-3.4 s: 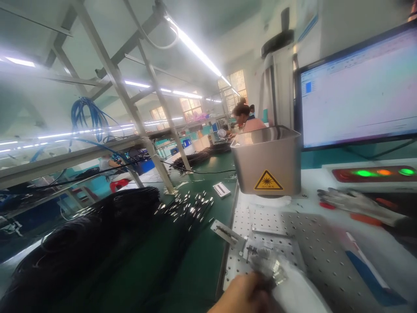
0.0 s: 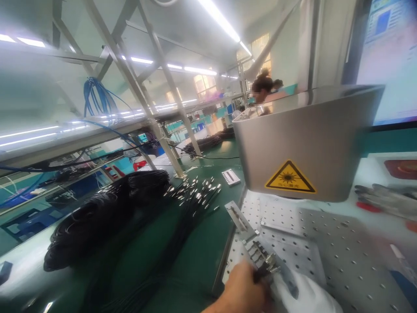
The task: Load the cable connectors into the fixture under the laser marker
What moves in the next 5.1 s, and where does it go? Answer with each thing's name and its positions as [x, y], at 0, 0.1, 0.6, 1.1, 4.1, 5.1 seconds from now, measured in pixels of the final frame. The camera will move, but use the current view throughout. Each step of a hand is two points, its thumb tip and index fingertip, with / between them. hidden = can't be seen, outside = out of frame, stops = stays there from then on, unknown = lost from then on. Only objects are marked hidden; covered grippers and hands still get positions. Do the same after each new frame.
bunch of black cables with metal connectors: [262, 272] [263, 274] [265, 272] [248, 252] [254, 253] [256, 256]
left hand: [270, 286]/[263, 281] [268, 285]/[261, 282] [270, 286]/[270, 295] [250, 264]/[248, 273] [254, 265]/[246, 269] [258, 271]/[253, 273]

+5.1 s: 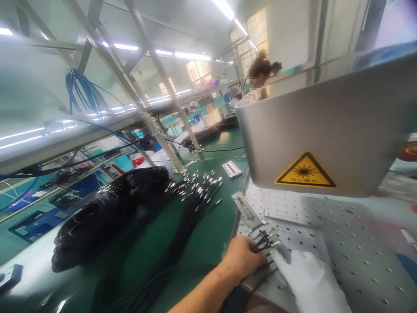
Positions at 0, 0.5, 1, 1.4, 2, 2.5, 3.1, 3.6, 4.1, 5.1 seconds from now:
bunch of black cables with metal connectors: [261, 246] [255, 240] [254, 243] [256, 243] [258, 244] [256, 244] [250, 236] [251, 235] [256, 241] [258, 244]
left hand: [264, 261]/[258, 263] [251, 246]/[249, 249] [248, 253]/[245, 254] [248, 256]/[246, 256] [254, 251]/[251, 255] [254, 251]/[255, 254] [247, 247]/[246, 250] [247, 238]/[247, 247] [251, 244]/[246, 247] [250, 243]/[253, 248]
right hand: [283, 269]/[274, 256] [279, 243]/[282, 255] [280, 244]/[281, 255] [280, 248]/[270, 243] [278, 241]/[276, 241] [276, 243]/[272, 240] [275, 238]/[269, 236] [274, 239]/[268, 239] [274, 242]/[268, 240] [272, 236]/[272, 244]

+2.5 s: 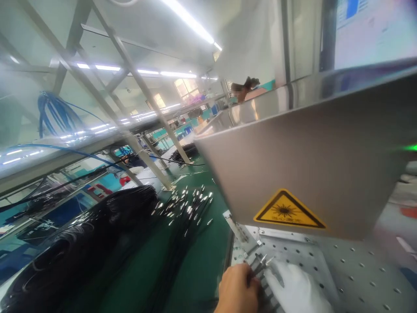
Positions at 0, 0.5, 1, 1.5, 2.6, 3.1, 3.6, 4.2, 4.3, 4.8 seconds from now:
bunch of black cables with metal connectors: [256, 272] [248, 264] [249, 262] [255, 270] [258, 272] [257, 270] [251, 270] [253, 270] [253, 270] [257, 274]
left hand: [254, 282]/[256, 286] [245, 280]/[244, 284] [244, 268]/[245, 280] [249, 276]/[243, 283] [249, 272]/[253, 279] [243, 269]/[247, 272] [236, 260]/[242, 271] [237, 266]/[242, 270] [238, 268]/[242, 270] [243, 274]/[246, 269]
right hand: [278, 267]/[273, 263] [275, 262]/[269, 258] [274, 264]/[268, 263] [275, 267]/[269, 264] [272, 259]/[273, 268] [267, 256]/[269, 261] [267, 257]/[269, 266] [273, 261]/[270, 264] [269, 255]/[272, 264] [267, 257]/[268, 264]

